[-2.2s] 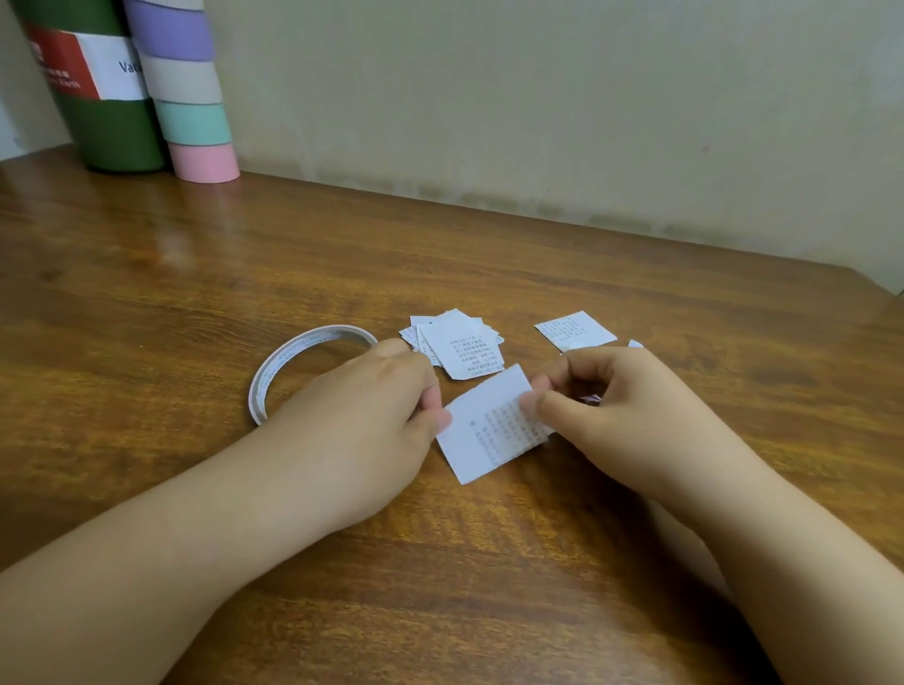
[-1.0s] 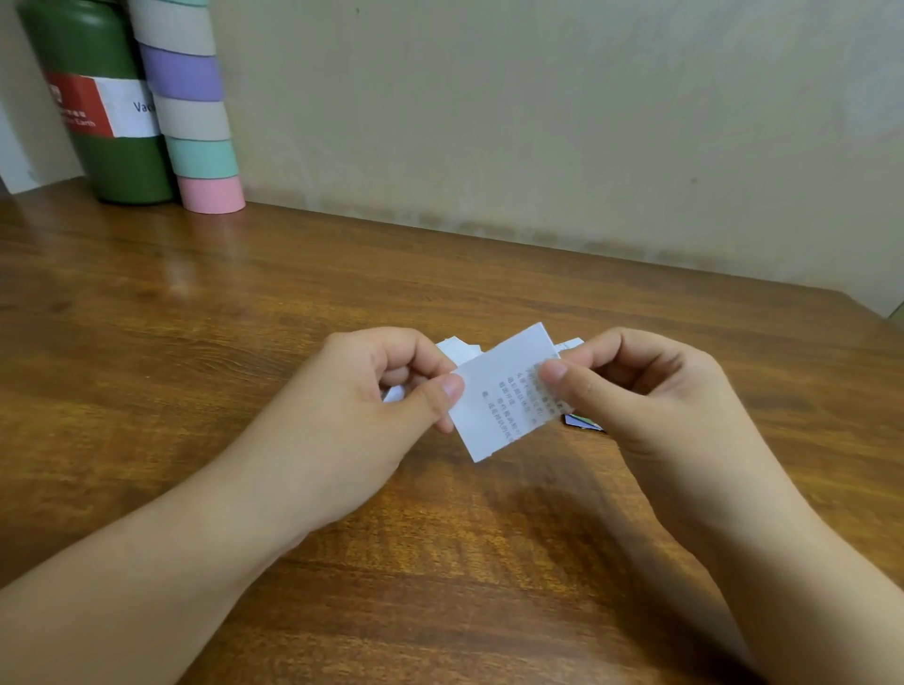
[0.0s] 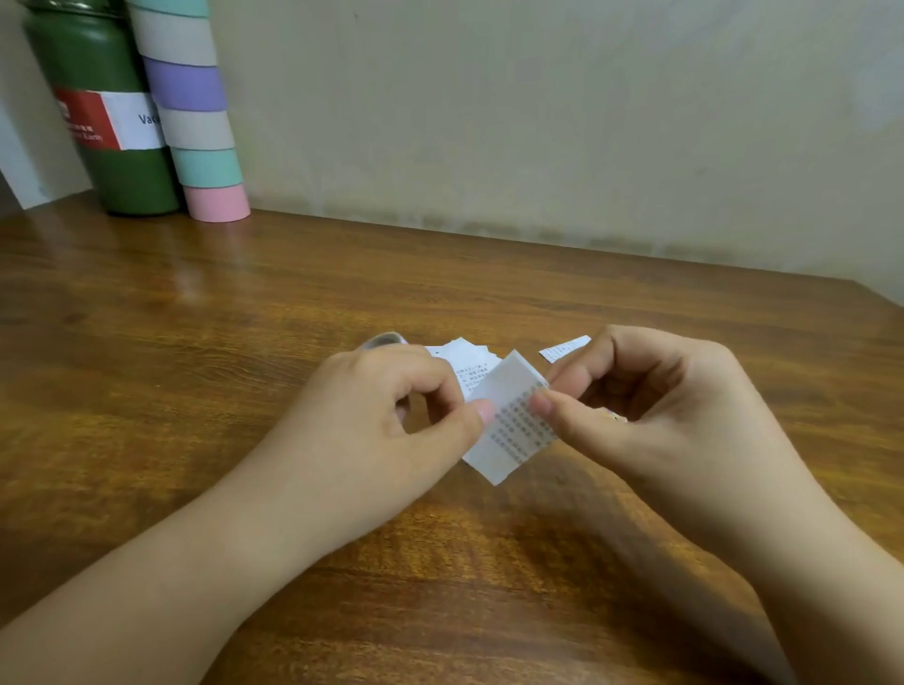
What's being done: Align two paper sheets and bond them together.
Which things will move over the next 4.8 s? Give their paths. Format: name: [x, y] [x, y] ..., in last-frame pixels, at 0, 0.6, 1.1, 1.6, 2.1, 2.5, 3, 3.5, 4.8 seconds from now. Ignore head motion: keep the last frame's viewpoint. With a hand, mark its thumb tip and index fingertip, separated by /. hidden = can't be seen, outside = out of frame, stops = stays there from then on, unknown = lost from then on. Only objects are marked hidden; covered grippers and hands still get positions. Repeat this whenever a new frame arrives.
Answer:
printed paper slip: [508, 418] [484, 404] [487, 398] [489, 406] [487, 402] [494, 432] [507, 375] [506, 385] [502, 375]
thin white tape roll: [386, 362] [387, 374] [389, 375] [383, 374] [379, 368] [399, 385] [380, 369] stops
left hand: [501, 415]/[468, 428] [477, 348]/[493, 358] [470, 344]/[488, 369] [499, 347]/[490, 355] [468, 345]/[475, 353] [505, 385]/[501, 381] [477, 367]/[469, 370] [470, 349]/[476, 349] [463, 341]/[465, 356]
right hand: [526, 404]/[559, 419] [518, 397]/[532, 413] [523, 379]/[529, 396] [508, 376]/[530, 392] [529, 381]/[529, 396] [506, 402]/[526, 412] [535, 364]/[556, 386] [540, 370]/[552, 387] [541, 358]/[577, 382]

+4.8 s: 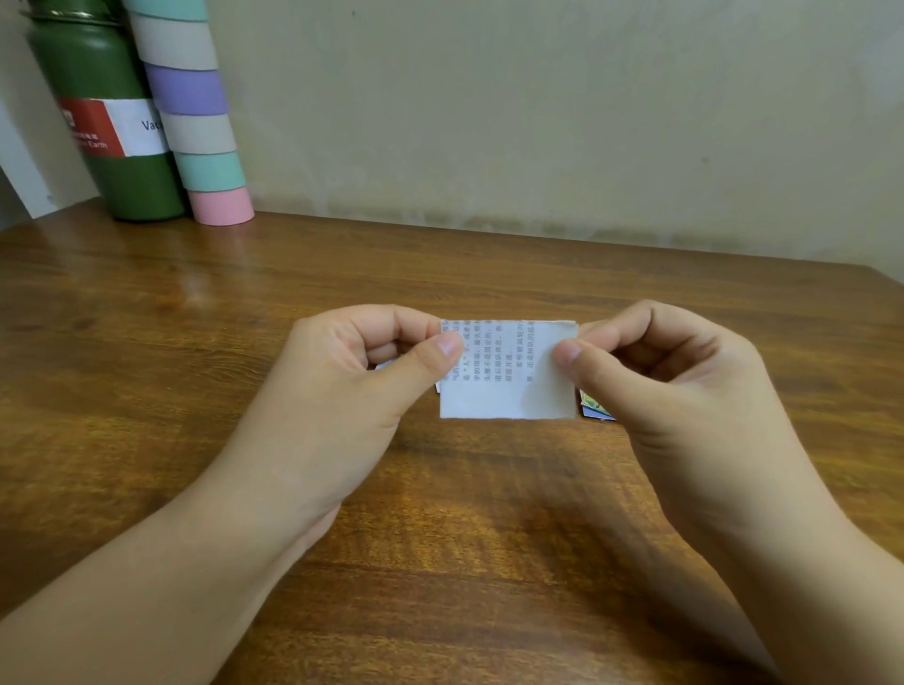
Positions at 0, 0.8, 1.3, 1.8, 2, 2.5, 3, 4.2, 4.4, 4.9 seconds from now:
printed paper slip: [508, 369] [514, 376] [507, 420] [491, 370] [489, 380] [521, 378] [498, 480] [481, 513] [488, 499] [479, 515]
thin white tape roll: [384, 366] [403, 384] [414, 395] [395, 369] [397, 374] [412, 395] [339, 416] stops
left hand: [468, 335]/[471, 351] [471, 342]/[477, 366] [519, 390]/[509, 399] [476, 355]/[475, 369] [492, 364]/[483, 378] [510, 384]/[516, 397] [483, 449]/[449, 469] [469, 458]/[447, 472] stops
right hand: [547, 350]/[584, 373] [549, 352]/[583, 369] [501, 383]/[549, 312] [517, 369]/[525, 396] [515, 376]/[525, 401] [517, 382]/[512, 393] [501, 441]/[526, 466] [471, 469]/[493, 481] [493, 449]/[515, 466] [461, 464]/[487, 480]

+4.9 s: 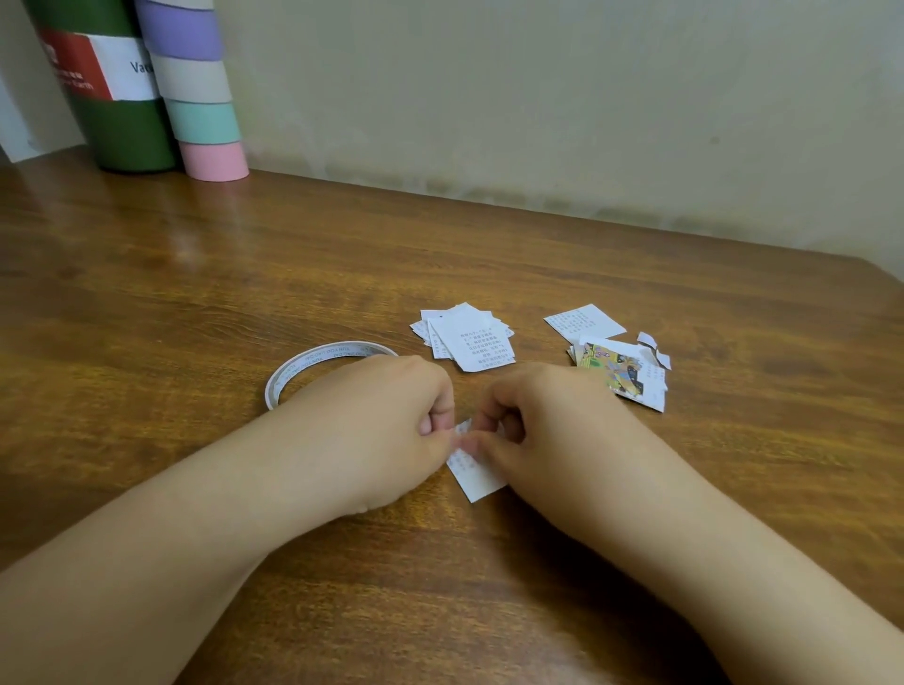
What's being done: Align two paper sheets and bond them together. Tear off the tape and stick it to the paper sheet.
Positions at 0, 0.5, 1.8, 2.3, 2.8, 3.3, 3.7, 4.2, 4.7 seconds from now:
printed paper slip: [477, 469] [489, 451] [539, 392] [607, 355] [626, 348] [626, 348] hidden hidden hidden
printed paper slip: [473, 339] [473, 339] [473, 339] [473, 339] [483, 356] [460, 409] [479, 428] stops
thin white tape roll: [331, 379] [331, 379] [342, 348] hidden hidden hidden [468, 341] [513, 324] [470, 314]
left hand: [464, 419]/[441, 439] [464, 420]/[444, 435] [468, 373]/[475, 366] [412, 329]/[440, 340] [426, 334]/[459, 341] [416, 314]/[454, 329] [454, 372]/[528, 354] [504, 346]/[518, 365] [506, 354]/[551, 333]
right hand: [457, 427]/[482, 442] [494, 412]/[516, 428] [557, 358]/[567, 381] [601, 345]/[611, 305] [451, 376]/[460, 325] [495, 404]/[495, 412] [492, 360]/[475, 300] [546, 321]/[528, 287] [505, 327]/[523, 292]

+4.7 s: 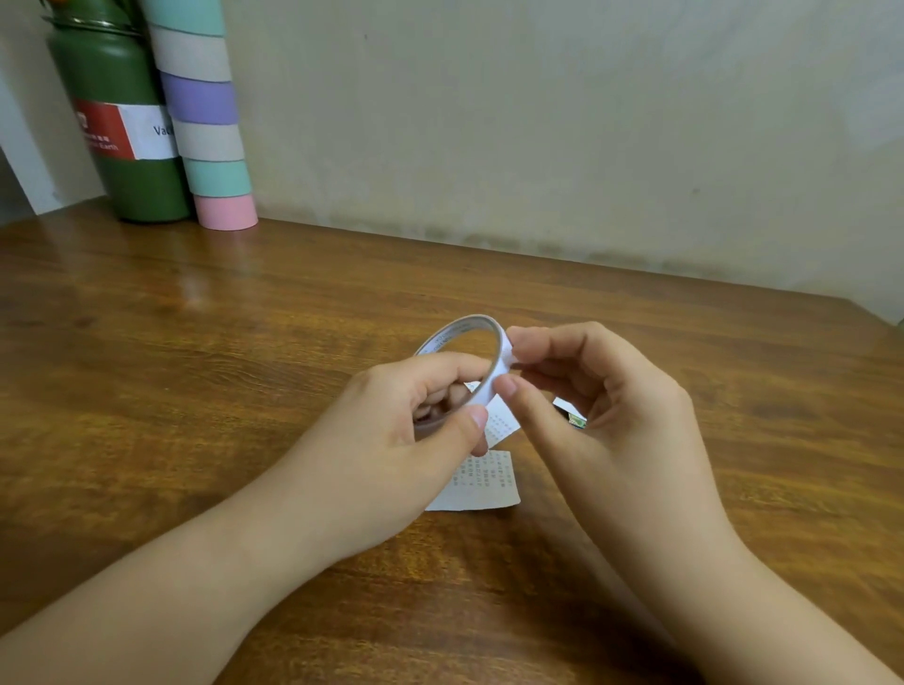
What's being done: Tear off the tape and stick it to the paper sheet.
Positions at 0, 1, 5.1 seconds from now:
small piece of clear tape: hidden [470, 389] [524, 362]
left hand: [494, 408]/[536, 388] [472, 393]/[470, 418] [491, 490]/[565, 350]
right hand: [493, 382]/[508, 351] [472, 399]/[476, 400] [529, 376]/[525, 377]

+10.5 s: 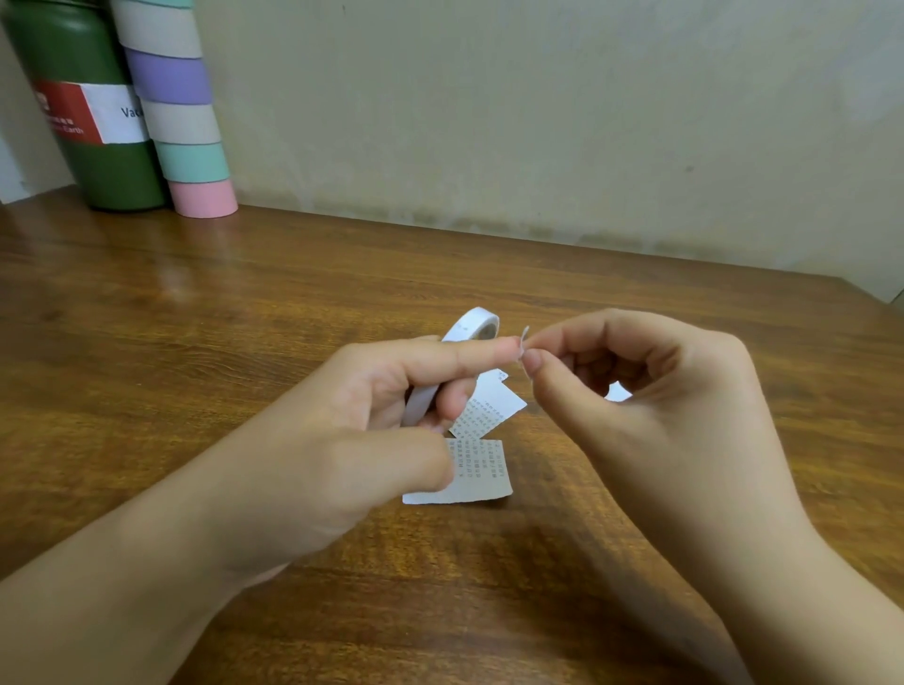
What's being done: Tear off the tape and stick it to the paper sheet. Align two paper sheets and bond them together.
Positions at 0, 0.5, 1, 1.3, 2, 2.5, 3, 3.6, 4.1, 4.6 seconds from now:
thin white tape roll: [452, 362] [453, 362] [432, 347] [406, 335] [401, 339] [408, 350] [407, 336] [368, 332] [365, 384] [372, 394]
small piece of clear tape: [523, 342] [524, 342] [505, 344] [478, 335] [474, 355] [479, 376] [465, 406] [488, 397] [479, 439] [481, 447]
white tape backing scrap: hidden hidden [539, 336] [601, 337] hidden hidden hidden hidden hidden hidden
left hand: [467, 467]/[517, 378] [458, 454]/[512, 374] [470, 449]/[505, 377] [426, 409]/[504, 334] [427, 421]/[501, 376] [437, 426]/[495, 392] [429, 434]/[485, 394] [423, 420]/[458, 401] [469, 475]/[474, 423] [476, 471]/[481, 419]

